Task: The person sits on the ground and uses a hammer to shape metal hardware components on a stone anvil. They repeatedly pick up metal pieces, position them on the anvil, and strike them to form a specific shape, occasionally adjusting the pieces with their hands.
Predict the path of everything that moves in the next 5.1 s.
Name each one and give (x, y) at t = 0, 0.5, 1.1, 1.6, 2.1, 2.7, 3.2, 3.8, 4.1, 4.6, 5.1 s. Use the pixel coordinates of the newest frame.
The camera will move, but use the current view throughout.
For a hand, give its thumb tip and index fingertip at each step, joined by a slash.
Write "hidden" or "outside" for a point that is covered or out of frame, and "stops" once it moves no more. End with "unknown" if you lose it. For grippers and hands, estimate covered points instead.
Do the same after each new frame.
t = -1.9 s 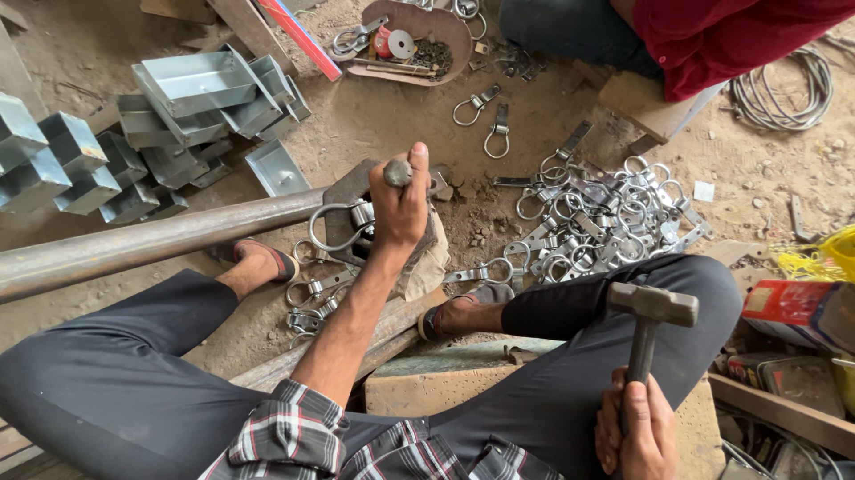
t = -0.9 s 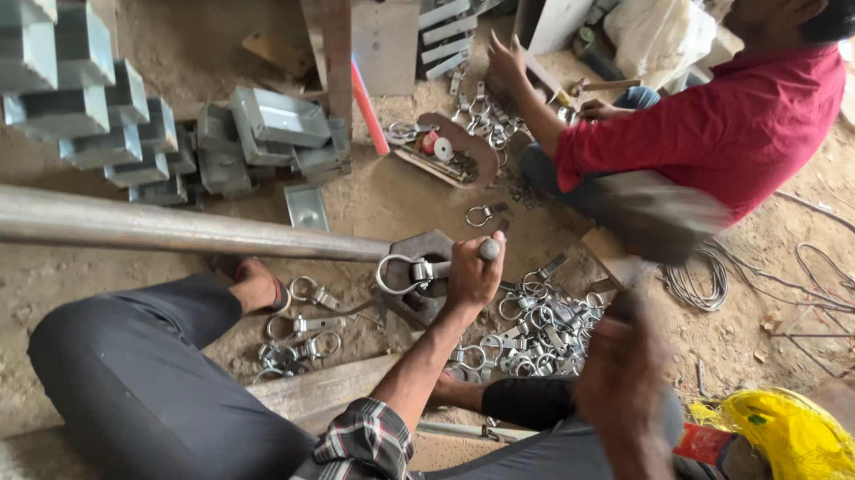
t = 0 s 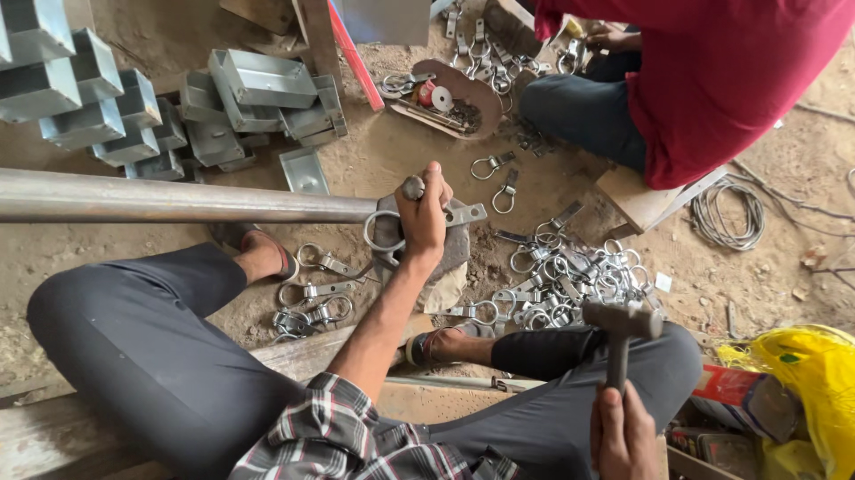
small sledge hammer: (619, 349) (601, 355) (602, 355) (590, 271) (521, 244) (604, 364) (604, 364) (605, 364) (606, 363) (576, 319) (517, 266)
steel punch: (414, 189) (429, 193) (446, 198) (457, 196) (456, 192) (421, 198) (389, 203) (433, 202) (436, 199) (463, 214) (472, 220)
metal strap with ring: (402, 224) (404, 225) (404, 231) (404, 231) (404, 231) (406, 230) stops
left hand: (431, 167)/(437, 202) (450, 172)/(452, 208) (466, 177)/(463, 212) (472, 180)/(466, 215) (467, 177)/(469, 207) (407, 254)/(399, 222) (422, 191)/(428, 212) (460, 181)/(459, 213) (463, 182)/(463, 212) (483, 195)/(478, 219) (482, 200)/(484, 221)
right hand: (607, 379)/(588, 390) (600, 387)/(581, 400) (601, 383)/(583, 403) (577, 314)/(568, 328) (522, 291)/(521, 305) (601, 401)/(578, 409) (605, 393)/(580, 409) (606, 395)/(583, 417) (606, 392)/(584, 414) (573, 354)/(570, 368) (519, 323)/(523, 322)

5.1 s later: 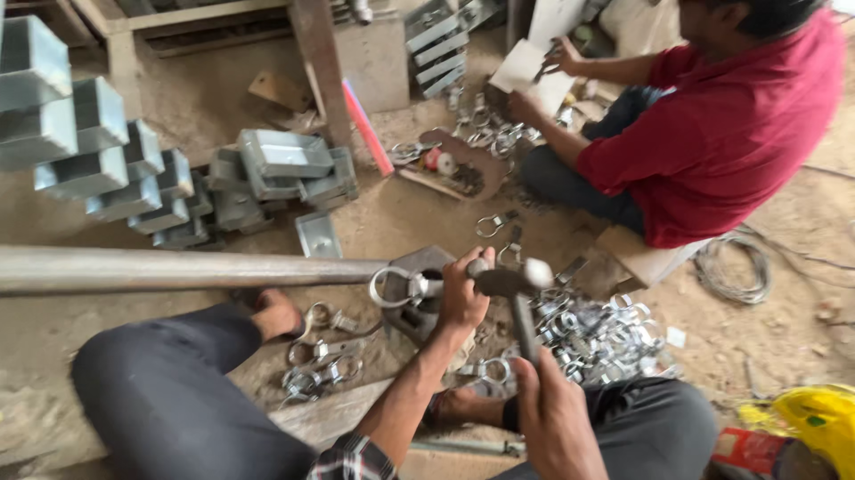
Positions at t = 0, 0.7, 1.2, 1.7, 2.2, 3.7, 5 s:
small sledge hammer: (521, 313) (627, 421) (623, 413) (618, 413) (620, 415) (529, 281) (600, 432)
steel punch: (477, 269) (428, 256) (436, 253) (430, 248) (451, 246) (475, 260) (388, 257)
left hand: (485, 251)/(488, 270) (451, 238)/(454, 266) (455, 234)/(460, 268) (448, 231)/(450, 264) (472, 226)/(474, 258) (483, 237)/(483, 268) (407, 236)/(414, 274)
right hand: (525, 369)/(530, 368) (626, 460)/(598, 471) (622, 448)/(594, 464) (618, 450)/(594, 465) (622, 449)/(596, 467) (526, 323)/(523, 340) (613, 475)/outside

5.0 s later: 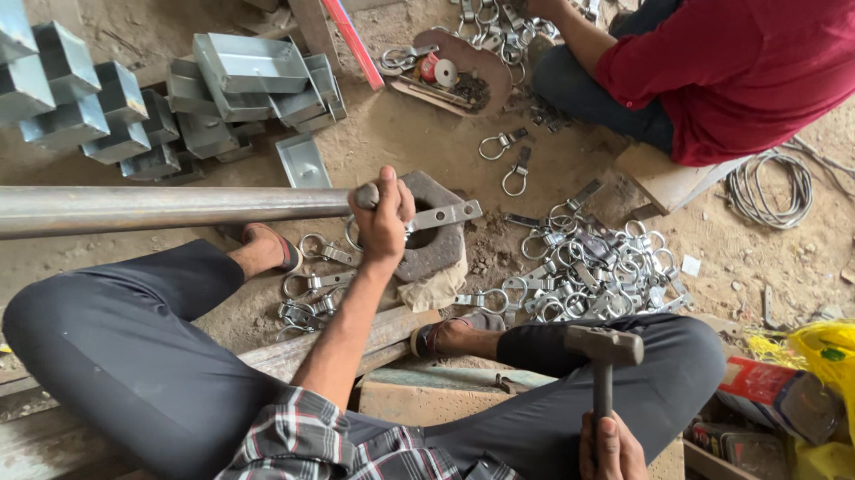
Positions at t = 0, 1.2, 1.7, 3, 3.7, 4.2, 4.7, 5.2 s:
small sledge hammer: (603, 373) (614, 377) (611, 374) (617, 377) (649, 306) (627, 235) (731, 202) (605, 300)
steel punch: (366, 197) (287, 210) (289, 203) (438, 209) (462, 218) (473, 215) (475, 218) (438, 192)
left hand: (386, 171)/(398, 215) (340, 225)/(307, 232) (326, 192)/(309, 217) (464, 189)/(466, 228) (482, 193)/(473, 236) (491, 196)/(481, 235) (493, 197)/(484, 233) (458, 172)/(454, 211)
right hand: (612, 416)/(587, 424) (636, 416)/(604, 431) (631, 415)/(601, 437) (635, 411)/(602, 441) (601, 349)/(588, 341) (590, 310)/(595, 295) (655, 304)/(631, 312) (625, 381)/(613, 360)

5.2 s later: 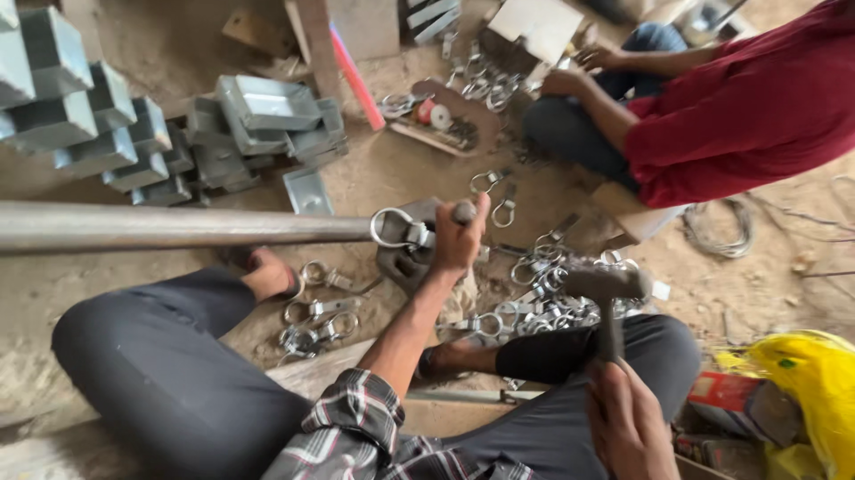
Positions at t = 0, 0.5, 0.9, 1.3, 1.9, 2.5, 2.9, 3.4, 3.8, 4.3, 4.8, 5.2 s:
small sledge hammer: (608, 315) (618, 395) (612, 391) (614, 393) (619, 391) (615, 388) (602, 374) (749, 311) (568, 285) (618, 403) (614, 397) (612, 397)
steel punch: (464, 213) (434, 219) (440, 219) (446, 220) (448, 215) (456, 218) (464, 225) (486, 231) (476, 229) (421, 223) (439, 223) (442, 222)
left hand: (483, 196)/(476, 231) (455, 196)/(463, 234) (460, 197)/(463, 238) (465, 200)/(471, 240) (469, 194)/(472, 234) (476, 200)/(477, 237) (481, 206)/(481, 240) (501, 210)/(494, 244) (493, 209)/(487, 243) (437, 197)/(449, 236) (458, 201)/(463, 241) (462, 203)/(467, 240)
right hand: (628, 385)/(615, 368) (620, 437)/(595, 451) (619, 429)/(591, 447) (623, 430)/(594, 449) (628, 427)/(597, 447) (627, 424)/(597, 444) (599, 414)/(576, 396) (648, 306)/(641, 298) (570, 321)/(549, 348) (621, 431)/(595, 451) (622, 423)/(594, 444) (620, 421)/(593, 445)

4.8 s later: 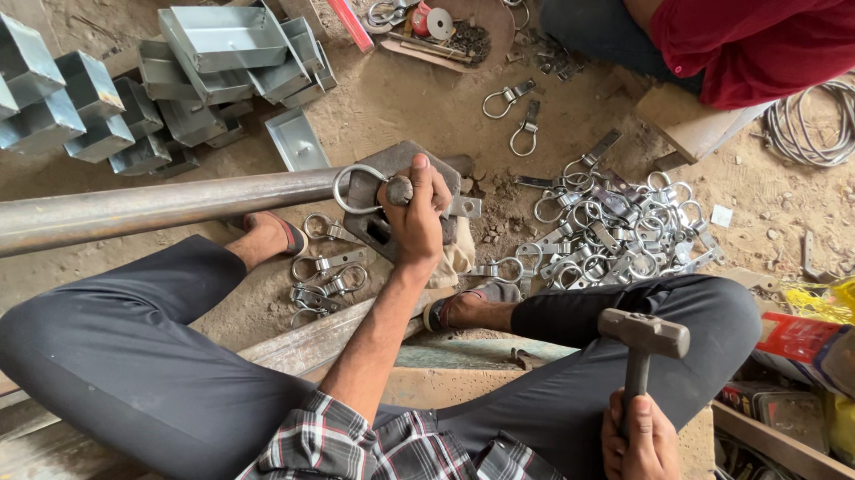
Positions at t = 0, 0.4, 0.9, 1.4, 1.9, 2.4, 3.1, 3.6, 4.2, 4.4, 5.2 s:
small sledge hammer: (639, 363) (635, 363) (610, 353) (806, 365) (561, 304) (607, 354) (607, 357) (590, 349) (560, 206) (524, 259) (602, 359)
steel punch: (399, 191) (405, 188) (427, 189) (448, 193) (429, 185) (378, 181) (406, 180) (421, 184) (440, 187) (423, 179) (381, 173)
left hand: (418, 160)/(435, 207) (424, 161)/(441, 204) (446, 165)/(454, 205) (463, 166)/(462, 210) (439, 156)/(446, 197) (394, 148)/(418, 191) (428, 153)/(439, 198) (442, 157)/(449, 196) (455, 162)/(455, 202) (443, 152)/(447, 191) (399, 143)/(415, 188)
right hand: (646, 392)/(615, 414) (644, 392)/(613, 416) (615, 386)/(593, 413) (556, 308)/(557, 308) (564, 348)/(549, 352) (609, 387)/(585, 409) (615, 387)/(588, 414) (595, 379)/(574, 405) (534, 260)/(528, 256) (536, 307)/(527, 330) (612, 394)/(581, 417)

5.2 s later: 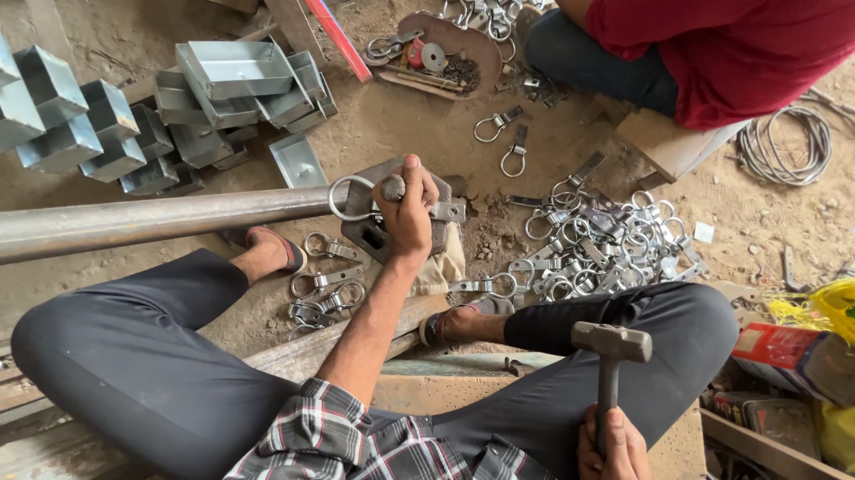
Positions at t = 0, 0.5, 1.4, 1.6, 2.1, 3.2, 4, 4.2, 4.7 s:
small sledge hammer: (609, 371) (612, 371) (575, 339) (630, 298) (525, 278) (599, 368) (588, 305) (721, 409) (566, 327)
steel punch: (393, 188) (404, 189) (430, 195) (433, 204) (444, 203) (394, 193) (424, 205) (426, 205) (403, 183)
left hand: (410, 160)/(424, 203) (421, 164)/(436, 203) (446, 169)/(446, 206) (447, 180)/(445, 220) (464, 180)/(462, 210) (411, 165)/(425, 206) (437, 177)/(436, 215) (440, 182)/(439, 220) (419, 154)/(425, 193)
right hand: (621, 405)/(590, 430) (622, 406)/(593, 432) (573, 374)/(560, 394) (550, 339)/(545, 347) (530, 328)/(520, 352) (607, 400)/(581, 429) (578, 361)/(575, 358) (591, 315)/(577, 320) (554, 392)/(566, 370)

